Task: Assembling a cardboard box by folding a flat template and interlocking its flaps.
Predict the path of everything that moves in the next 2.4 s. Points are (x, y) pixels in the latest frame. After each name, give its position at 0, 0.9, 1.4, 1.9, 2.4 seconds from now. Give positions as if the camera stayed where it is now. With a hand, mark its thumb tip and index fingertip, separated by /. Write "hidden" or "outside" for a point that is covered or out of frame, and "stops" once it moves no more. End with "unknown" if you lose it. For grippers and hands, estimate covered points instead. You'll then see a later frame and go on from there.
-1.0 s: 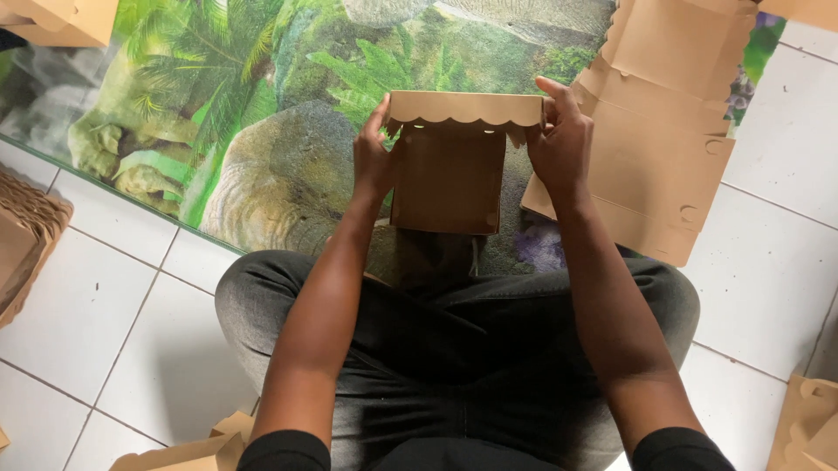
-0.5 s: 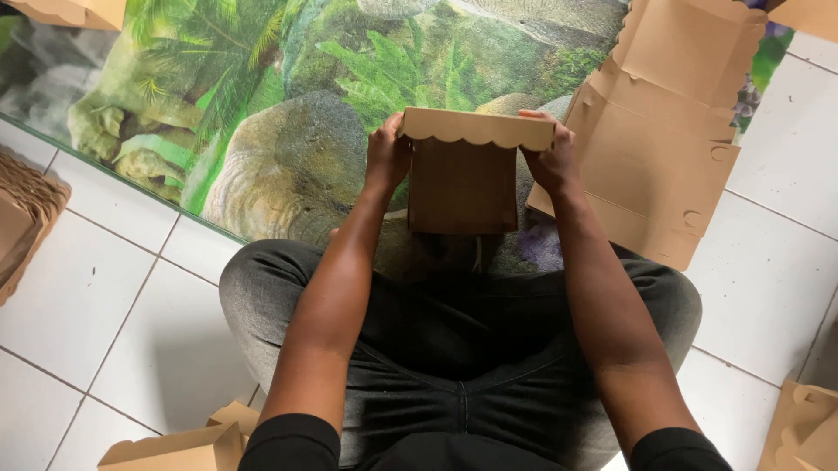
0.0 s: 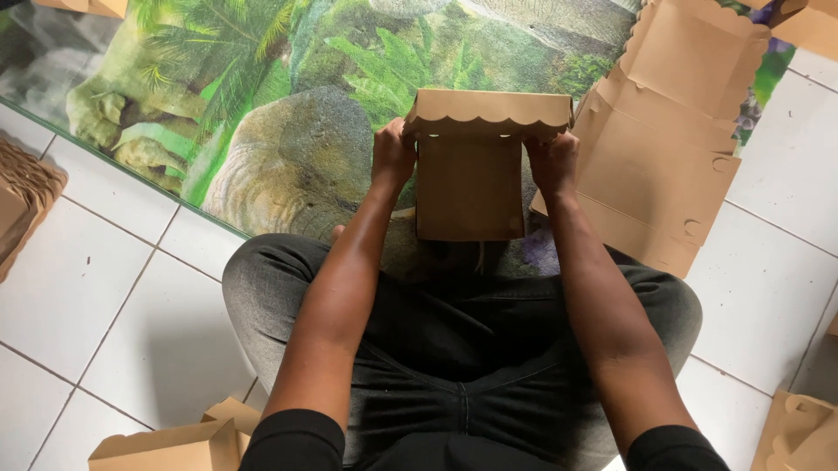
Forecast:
left hand: (412, 132)/(412, 143) (397, 151)/(405, 174) (431, 196)/(423, 210) (427, 201)/(419, 211) (425, 200)/(401, 186)
right hand: (532, 133)/(532, 141) (542, 180)/(542, 157) (526, 197)/(524, 213) (522, 205)/(522, 208) (515, 204)/(537, 197)

